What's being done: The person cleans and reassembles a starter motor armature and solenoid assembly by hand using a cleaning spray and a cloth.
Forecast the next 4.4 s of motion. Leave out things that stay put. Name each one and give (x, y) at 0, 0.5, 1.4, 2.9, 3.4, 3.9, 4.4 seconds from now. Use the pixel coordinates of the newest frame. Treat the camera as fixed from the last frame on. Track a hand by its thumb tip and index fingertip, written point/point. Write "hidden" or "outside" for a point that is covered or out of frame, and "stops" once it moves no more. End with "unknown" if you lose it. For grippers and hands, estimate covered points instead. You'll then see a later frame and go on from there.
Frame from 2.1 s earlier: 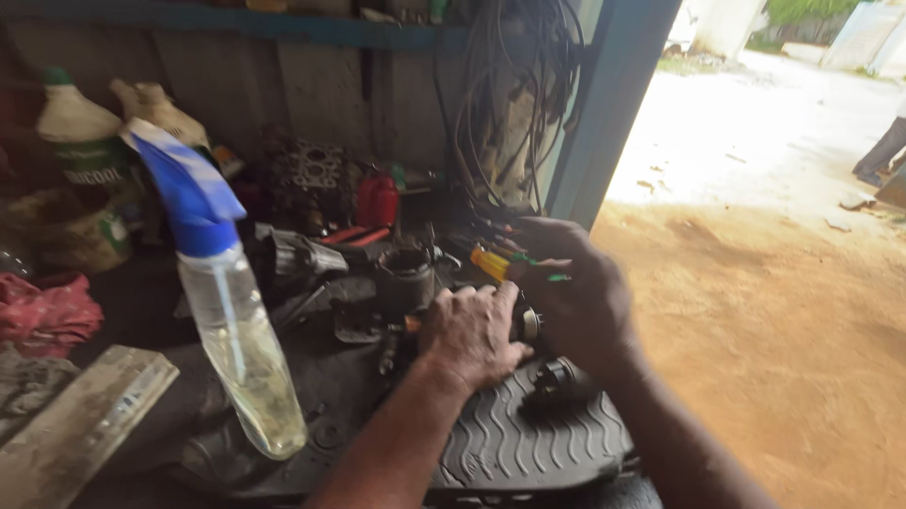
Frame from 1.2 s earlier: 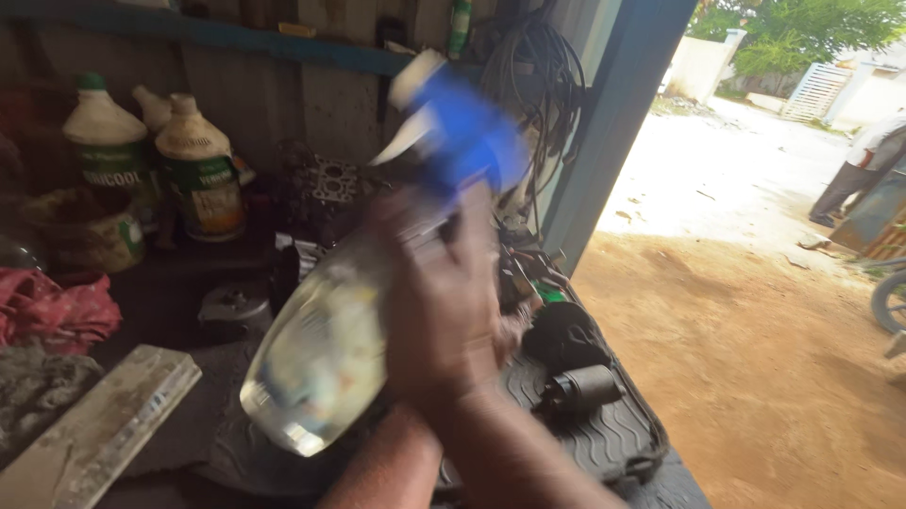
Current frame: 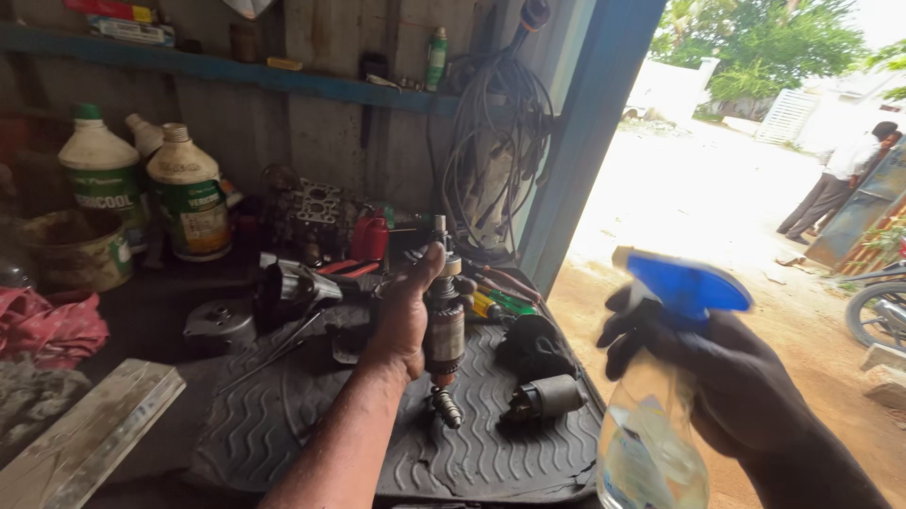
clear spray bottle with blue trigger: (660, 396) (608, 370) (601, 395) (608, 390) (622, 453) (655, 471) (673, 465)
starter motor armature: (444, 318) (442, 311) (440, 318) (453, 327) (454, 344) (457, 329) (479, 314)
left hand: (434, 248)/(453, 264) (439, 261)/(435, 255) (417, 266)/(437, 270) (471, 277)/(474, 258) (473, 293)/(442, 265) (419, 271)/(445, 273) (455, 277)/(469, 281)
right hand: (655, 328)/(615, 314) (529, 288)/(520, 291) (506, 294)/(519, 330) (531, 262)/(531, 313) (530, 359)/(551, 398) (565, 378)/(563, 400) (595, 369)/(595, 394)

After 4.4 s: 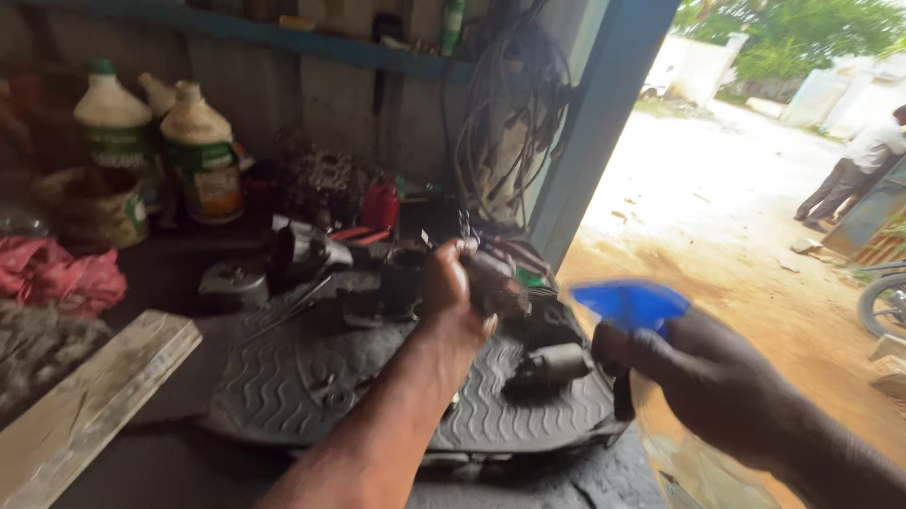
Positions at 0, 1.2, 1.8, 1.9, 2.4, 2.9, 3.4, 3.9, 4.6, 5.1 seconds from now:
clear spray bottle with blue trigger: (679, 424) (651, 392) (648, 389) (650, 383) (647, 379) (653, 452) (649, 456) (653, 432) (654, 376) (598, 298)
starter motor armature: (491, 279) (483, 289) (483, 296) (489, 300) (490, 308) (505, 318) (499, 321) (486, 305) (500, 274) (506, 285)
left hand: (469, 241)/(483, 245) (505, 268)/(487, 245) (519, 274)/(486, 231) (512, 268)/(492, 237) (507, 264)/(499, 246) (535, 332)/(507, 267) (524, 372)/(494, 299) (483, 314)/(491, 290) (521, 268)/(509, 240) (512, 304)/(507, 275)
right hand: (608, 330)/(605, 356) (576, 279)/(573, 318) (583, 281)/(574, 322) (585, 275)/(570, 315) (580, 264)/(567, 308) (585, 365)/(592, 399) (572, 351)/(587, 399) (580, 323)/(579, 350) (592, 252)/(575, 301) (514, 171)/(513, 209)

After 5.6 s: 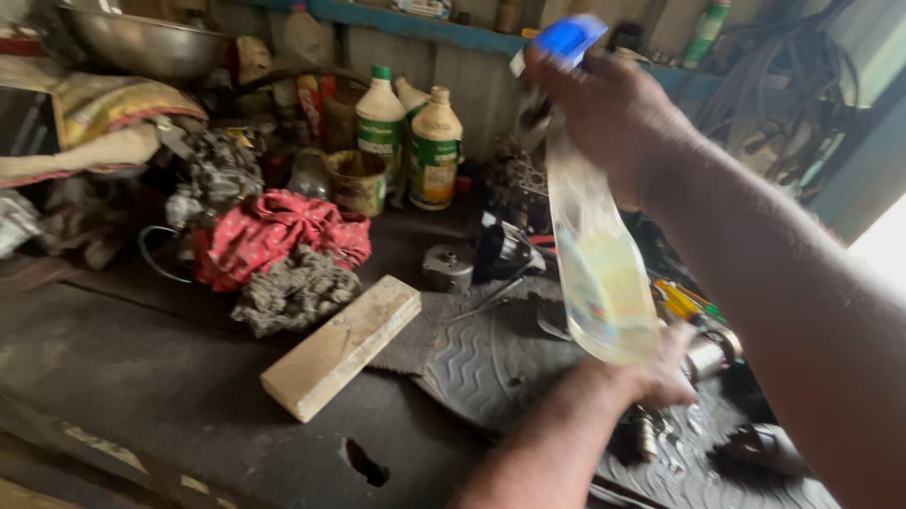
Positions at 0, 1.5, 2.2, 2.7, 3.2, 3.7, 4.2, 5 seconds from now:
clear spray bottle with blue trigger: (587, 212) (529, 235) stops
starter motor armature: (701, 361) (685, 356) (703, 357) (703, 357) (703, 357) (703, 357) (729, 348) (711, 323)
red cloth rag: (279, 236) (279, 236) (279, 236) (325, 222) (428, 324) outside outside outside
left hand: (702, 383)/(693, 345) (704, 384)/(680, 353) (437, 167)/(418, 162) (358, 237)/(338, 201) (618, 259)/(592, 206) (683, 341)/(648, 293) (801, 382)/(761, 343) (765, 303)/(757, 297)
right hand: (528, 59)/(530, 92) (693, 305)/(713, 266) (863, 358)/outside (859, 358)/(902, 350) outside (735, 507)/(702, 474) outside outside

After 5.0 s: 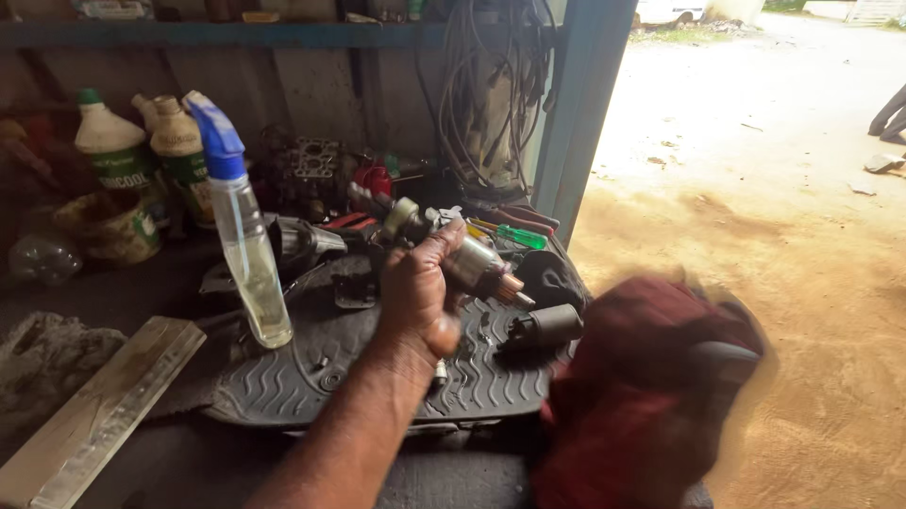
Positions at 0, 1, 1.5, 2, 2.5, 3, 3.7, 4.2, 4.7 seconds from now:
starter motor armature: (453, 252) (456, 289) (446, 290) (440, 284) (449, 293) (485, 263) (568, 224) (435, 260) (455, 270)
red cloth rag: (644, 396) (565, 428) (481, 417) (510, 397) (584, 350) (487, 353) (508, 279) (453, 284) (456, 315)
left hand: (453, 223)/(452, 219) (422, 269)/(422, 242) (419, 268)/(424, 263) (421, 272)/(445, 255) (413, 279)/(427, 235) (461, 276)/(480, 235) (434, 253)/(460, 267) (426, 274)/(439, 245) (396, 255)/(424, 255)
right hand: (561, 347)/(577, 299) (528, 364)/(511, 358) (462, 348)/(473, 322) (522, 307)/(509, 295) (632, 277)/(591, 264) (466, 304)/(514, 234) (591, 216)/(535, 215) (440, 285)/(428, 250) (491, 265)/(465, 257)

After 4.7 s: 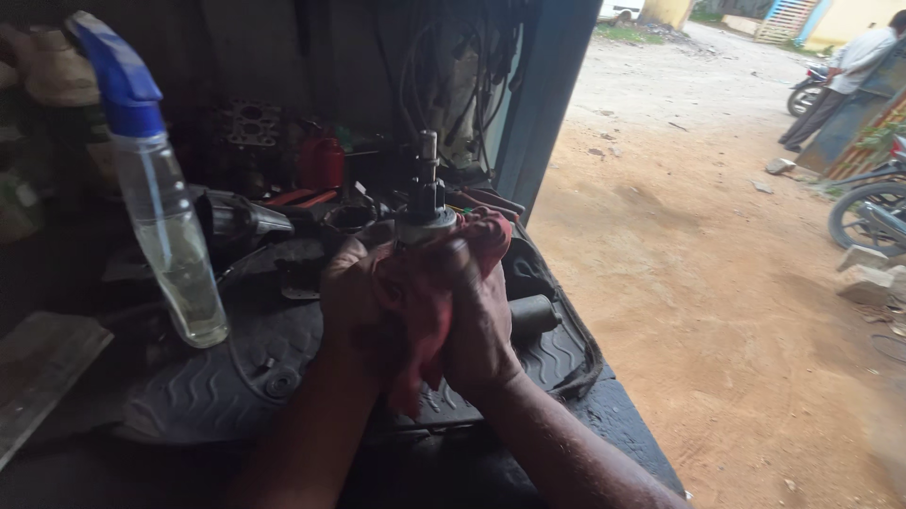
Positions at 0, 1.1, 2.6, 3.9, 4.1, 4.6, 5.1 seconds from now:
starter motor armature: (426, 247) (453, 240) (351, 230) (389, 228) (470, 271) (475, 314) (485, 299)
red cloth rag: (432, 297) (504, 262) (438, 307) (562, 310) (684, 275) (531, 323) (583, 343)
left hand: (363, 227)/(395, 229) (475, 264)/(457, 234) (340, 199)/(431, 201) (427, 230)/(423, 225) (486, 302)/(457, 273) (475, 297)/(462, 298) (489, 304)/(484, 301)
right hand: (477, 242)/(445, 233) (497, 228)/(471, 236) (412, 319)/(411, 254) (612, 255)/(579, 243) (709, 289)/(701, 234) (543, 340)/(507, 274) (525, 299)/(513, 286)

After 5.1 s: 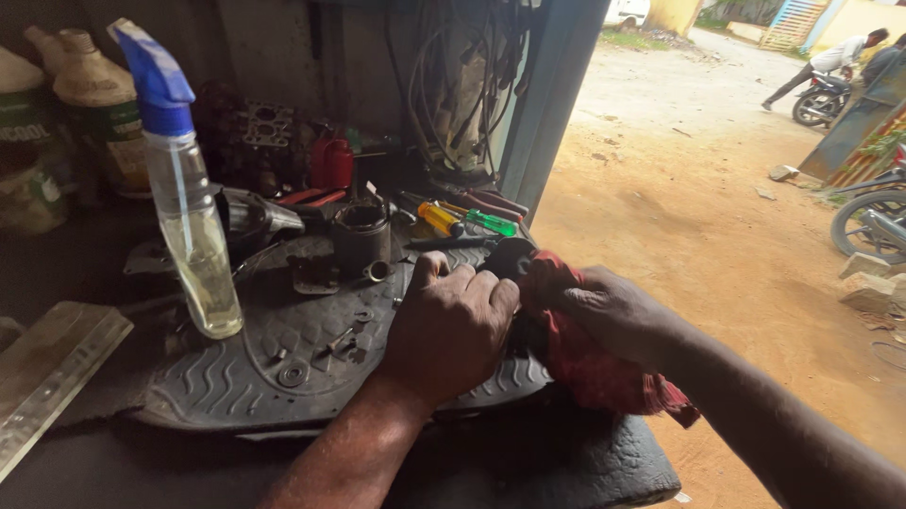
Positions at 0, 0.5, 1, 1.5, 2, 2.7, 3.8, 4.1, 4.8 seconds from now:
starter motor armature: (503, 300) (465, 257) (431, 243) (453, 251) (426, 240) (458, 252) (418, 237) (431, 232) (438, 254)
red cloth rag: (595, 346) (747, 335) (468, 468) (37, 385) (71, 404) stops
small black fork lever: hidden (528, 269) (528, 269) (528, 269) (529, 250) (488, 202) (444, 191) (456, 192) (469, 228)
left hand: (506, 304)/(501, 301) (484, 270)/(461, 254) (468, 257)/(442, 237) (481, 264)/(454, 238) (461, 255)/(433, 221) (496, 282)/(462, 208) (426, 217)/(428, 191) (434, 223)/(447, 200) (427, 226)/(448, 207)
right hand: (541, 301)/(528, 287) (752, 326)/(725, 293) (528, 494)/(504, 442) outside (518, 240)/(535, 218) (488, 218)/(463, 198) (446, 222)/(440, 203) (456, 226)/(447, 208) (473, 223)/(468, 211)

